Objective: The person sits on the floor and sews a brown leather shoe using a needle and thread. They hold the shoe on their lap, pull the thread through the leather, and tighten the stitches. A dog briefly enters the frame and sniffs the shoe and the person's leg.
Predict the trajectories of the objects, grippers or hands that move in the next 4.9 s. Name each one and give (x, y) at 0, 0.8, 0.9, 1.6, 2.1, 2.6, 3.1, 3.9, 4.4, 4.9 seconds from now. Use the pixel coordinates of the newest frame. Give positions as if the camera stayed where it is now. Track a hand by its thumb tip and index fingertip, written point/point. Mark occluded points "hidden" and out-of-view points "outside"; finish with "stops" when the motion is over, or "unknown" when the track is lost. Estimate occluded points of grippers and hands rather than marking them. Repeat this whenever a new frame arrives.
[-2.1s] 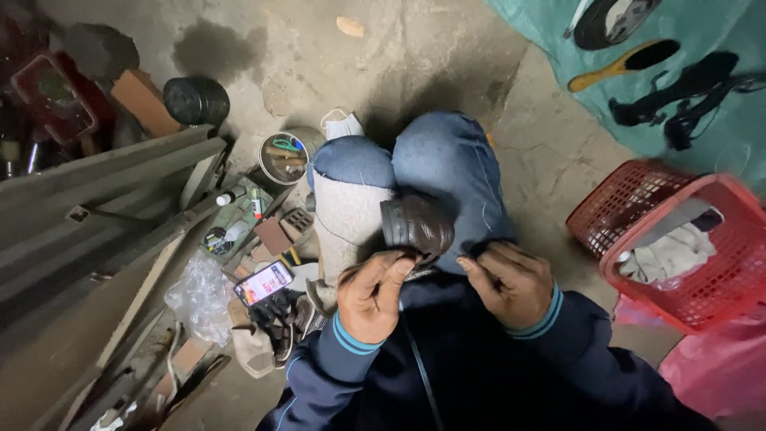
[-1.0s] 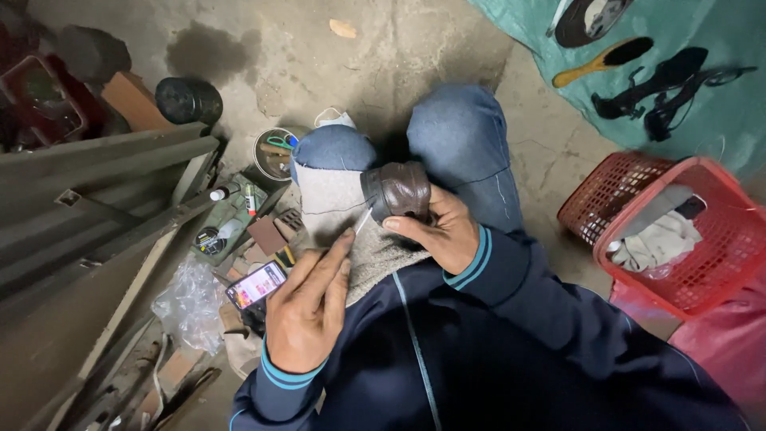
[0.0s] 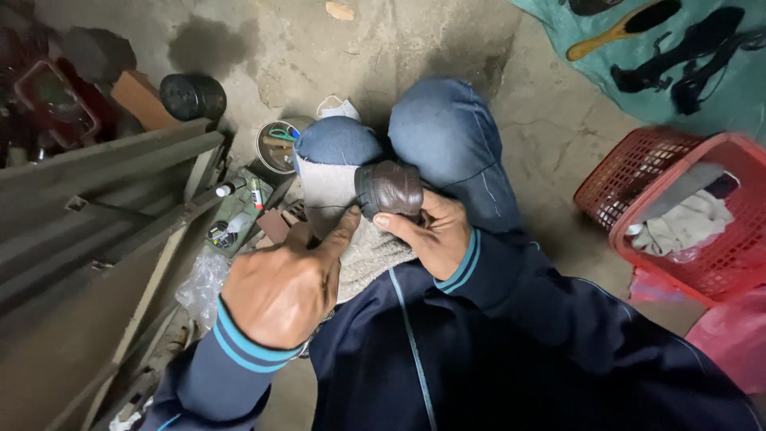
brown leather shoe: (390, 192) (379, 190) (382, 191) (383, 204) (383, 204) (383, 204) (372, 207) (377, 203) (380, 205) (393, 215)
sewing awl with metal needle: (348, 219) hidden hidden (319, 226) (313, 225) (319, 222) (320, 222) hidden hidden (228, 278)
thin dark thread: (473, 176) hidden hidden hidden hidden hidden hidden hidden hidden (329, 238)
left hand: (320, 255)/(347, 206) (329, 233)/(350, 192) (322, 233)/(350, 201) (320, 234)/(321, 235) (307, 236)/(320, 231) (313, 235)/(322, 226) (313, 238)/(316, 245) (320, 230)/(333, 221) (350, 220)/(331, 218) (280, 267)/(224, 287)
right hand: (383, 223)/(381, 199) (375, 225)/(374, 199) (377, 227)/(378, 196) (452, 204)/(446, 195) (457, 238)/(445, 231) (457, 229)/(443, 236) (372, 207)/(367, 201) (372, 206)/(367, 200) (404, 200)/(396, 202) (427, 200)/(412, 190)

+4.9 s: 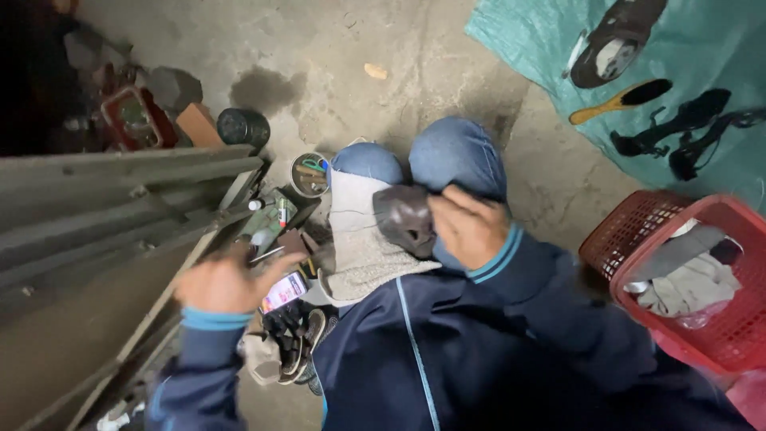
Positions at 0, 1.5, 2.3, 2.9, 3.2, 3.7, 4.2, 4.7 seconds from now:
brown leather shoe: (405, 219) (396, 211) (411, 214) (422, 209) stops
sewing awl with metal needle: (255, 260) hidden hidden (251, 326) (277, 312) (333, 282) (417, 237) (377, 248)
thin dark thread: (349, 221) (344, 227) (345, 228) (365, 241) (371, 237) (464, 206) (480, 202) (461, 209)
left hand: (301, 256)/(249, 269) (363, 264)/(354, 289) (380, 242)/(366, 227) (245, 319)/(241, 318) (259, 322)/(249, 307) (395, 250)/(406, 243) (418, 237)/(432, 233) (399, 239)/(416, 242)
right hand: (436, 209)/(423, 200) (389, 238)/(378, 196) (425, 237)/(440, 187) (486, 184)/(492, 197) (526, 177)/(546, 142) (487, 205)/(482, 227) (545, 143)/(543, 167) (469, 220)/(476, 190)

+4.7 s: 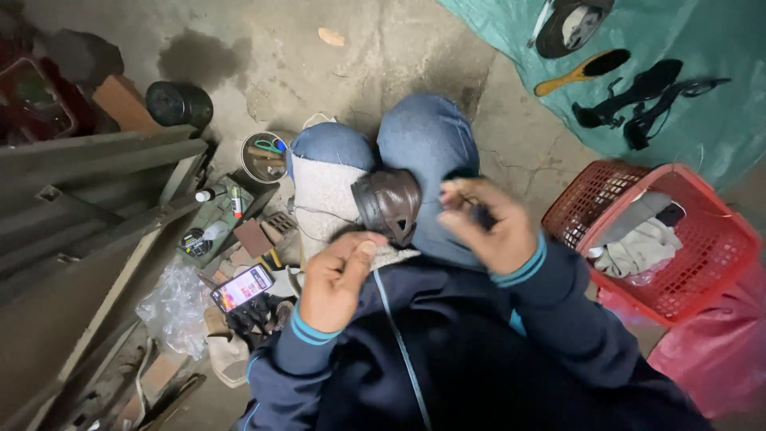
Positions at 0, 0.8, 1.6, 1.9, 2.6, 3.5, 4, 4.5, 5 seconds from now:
brown leather shoe: (388, 205) (358, 226) (367, 191) (371, 186) (372, 187) (370, 182) (370, 180) (374, 182) (361, 209)
sewing awl with metal needle: (344, 256) (277, 279) (331, 222) (307, 212) (328, 213) (333, 197) (322, 201) (310, 205) (298, 208)
thin dark thread: (431, 205) (311, 239) (327, 223) (327, 223) (327, 223) (327, 223) (327, 223) (327, 223) (438, 175)
left hand: (367, 245)/(386, 246) (290, 282)/(279, 255) (320, 258)/(324, 229) (303, 246)/(299, 216) (313, 251)/(321, 219) (299, 233)/(330, 189) (308, 224)/(340, 181) (313, 212)/(345, 175) (292, 221)/(299, 220)
right hand: (440, 219)/(448, 185) (346, 231)/(342, 204) (361, 218)/(355, 189) (364, 218)/(360, 177) (365, 218)/(364, 182) (361, 212)/(364, 187) (361, 213)/(361, 192) (365, 212)/(364, 183) (472, 177)/(477, 167)

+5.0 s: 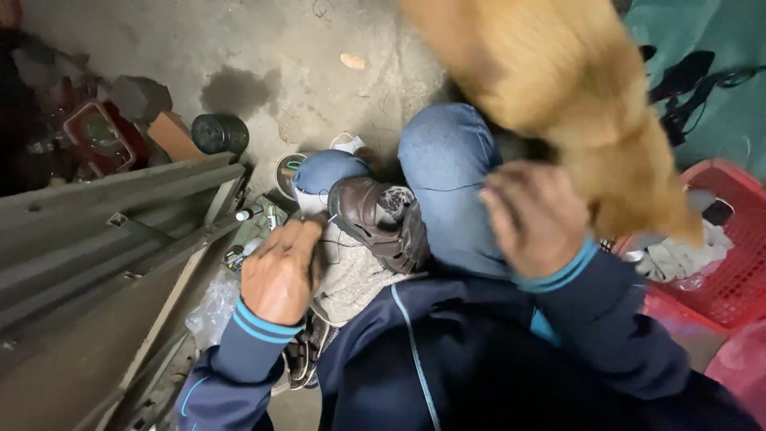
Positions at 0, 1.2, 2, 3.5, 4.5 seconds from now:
sewing awl with metal needle: (322, 223) hidden hidden (309, 226) (306, 253)
thin dark thread: (449, 188) hidden hidden (338, 242) (343, 221)
left hand: (317, 234)/(323, 233) (324, 229)/(322, 233) (329, 225)/(334, 224) (344, 222)/(299, 235) (356, 261)/(304, 196)
right hand: (479, 188)/(484, 179) (369, 206)/(362, 211) (367, 211)/(365, 202) (396, 202)/(381, 206) (486, 172)/(489, 145)

